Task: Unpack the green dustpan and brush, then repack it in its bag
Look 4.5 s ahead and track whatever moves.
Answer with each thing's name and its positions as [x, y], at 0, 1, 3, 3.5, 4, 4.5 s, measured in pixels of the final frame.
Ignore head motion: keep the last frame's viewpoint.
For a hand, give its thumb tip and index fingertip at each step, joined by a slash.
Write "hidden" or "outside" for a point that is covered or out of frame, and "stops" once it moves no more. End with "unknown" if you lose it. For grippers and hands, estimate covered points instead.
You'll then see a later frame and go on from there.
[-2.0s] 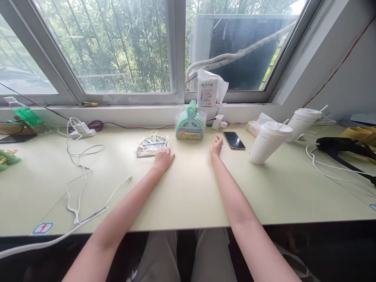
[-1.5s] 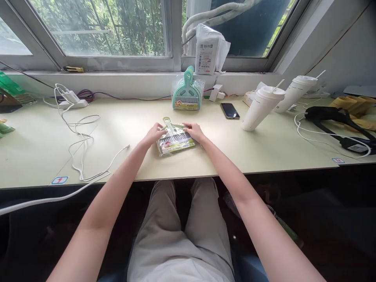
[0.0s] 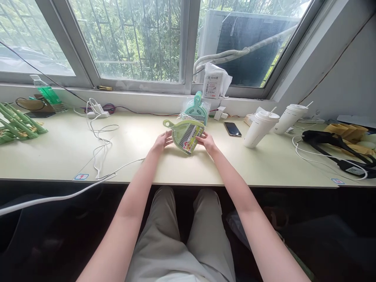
light green dustpan: [186, 134] [192, 136] [178, 139] [180, 146] [181, 147] [193, 151]
small green brush with grey bristles: [187, 134] [192, 137] hidden [213, 149] [211, 150] [195, 151]
clear plastic bag: [186, 135] [145, 130] stops
colorful paper label: [192, 139] [197, 140] [216, 139] stops
left hand: [169, 130]/[173, 132] [161, 142]/[163, 138] [168, 135]/[171, 134] [166, 136]/[168, 139] [168, 138]/[168, 141] [179, 142]/[179, 137]

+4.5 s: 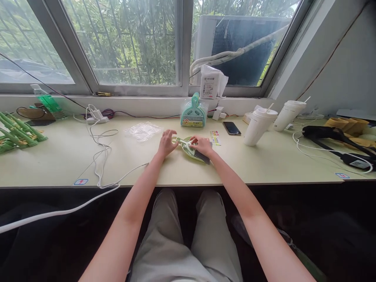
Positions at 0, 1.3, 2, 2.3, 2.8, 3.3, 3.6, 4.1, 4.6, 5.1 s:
light green dustpan: [193, 150] [195, 150] [196, 148] [198, 149] [183, 140] [176, 137] [177, 138] [177, 138] [177, 133] [178, 134]
small green brush with grey bristles: [195, 150] [196, 149] [197, 148] [199, 148] [184, 141] [177, 137] [178, 139] [179, 138] [178, 133] [178, 134]
colorful paper label: [215, 138] [215, 138] [215, 138] [215, 138] [215, 138] [204, 147] [203, 149] [199, 151] [178, 136] [178, 139]
left hand: [178, 142]/[178, 137] [177, 146]/[181, 147] [180, 148]/[185, 150] [179, 146]/[185, 144] [178, 138]/[180, 138] [166, 135]/[168, 135] [169, 136]/[169, 135] [170, 136]/[170, 136] [169, 134]/[170, 134] [178, 141]/[175, 134]
right hand: [190, 145]/[190, 142] [190, 147]/[188, 143] [191, 147]/[190, 144] [190, 146]/[190, 144] [187, 132]/[187, 129] [216, 147]/[208, 147] [210, 146]/[207, 145] [202, 149]/[199, 146] [178, 135]/[181, 126] [179, 140]/[179, 129]

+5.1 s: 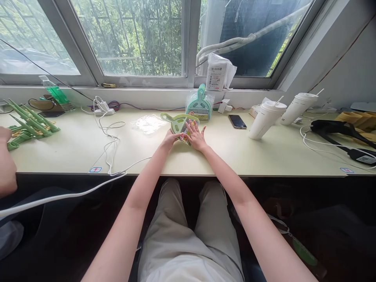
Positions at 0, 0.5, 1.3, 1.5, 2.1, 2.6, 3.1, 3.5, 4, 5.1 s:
light green dustpan: [183, 127] [183, 126] [185, 127] [185, 127] [185, 126] [190, 124] [191, 125] [193, 124] [193, 127] [188, 130]
small green brush with grey bristles: [184, 127] [185, 126] [186, 126] [186, 126] [186, 125] [191, 124] [192, 125] [193, 124] [194, 127] [189, 130]
clear plastic bag: [150, 124] [150, 124] [150, 124] [150, 124] [150, 124] [150, 124] [154, 125] [148, 132] [159, 133] [164, 123]
colorful paper label: [189, 131] [190, 131] [192, 131] [191, 131] [191, 130] [195, 127] [196, 129] [197, 128] [198, 130] [193, 132]
left hand: [184, 133]/[180, 126] [184, 135]/[180, 125] [186, 136]/[182, 126] [186, 136]/[182, 126] [185, 134]/[182, 125] [168, 135]/[165, 128] [167, 133]/[166, 129] [168, 131]/[165, 123] [168, 132]/[168, 130] [167, 132]/[172, 126]
right hand: [184, 132]/[185, 122] [194, 129]/[194, 125] [191, 129]/[192, 128] [190, 130]/[192, 128] [191, 130]/[192, 129] [196, 129]/[196, 127] [196, 129]/[197, 127] [197, 129]/[198, 127] [198, 130]/[199, 129] [194, 131]/[195, 129]

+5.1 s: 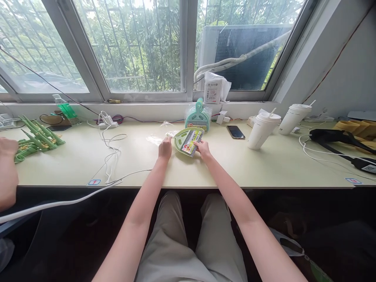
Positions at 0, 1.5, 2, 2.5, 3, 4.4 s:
light green dustpan: [187, 141] [188, 132] [191, 129] [191, 128] [189, 131] [186, 144]
small green brush with grey bristles: [188, 141] [188, 132] [192, 130] [192, 129] [190, 132] [186, 143]
clear plastic bag: [164, 135] [183, 129] [188, 128] [192, 128] [189, 131] [186, 143]
colorful paper label: [192, 143] [192, 137] [196, 136] [195, 135] [194, 138] [187, 148]
left hand: [167, 143]/[171, 137] [177, 135]/[179, 131] [188, 142]/[191, 138] [185, 140]/[189, 135] [186, 143]/[186, 139] [179, 143]/[182, 144]

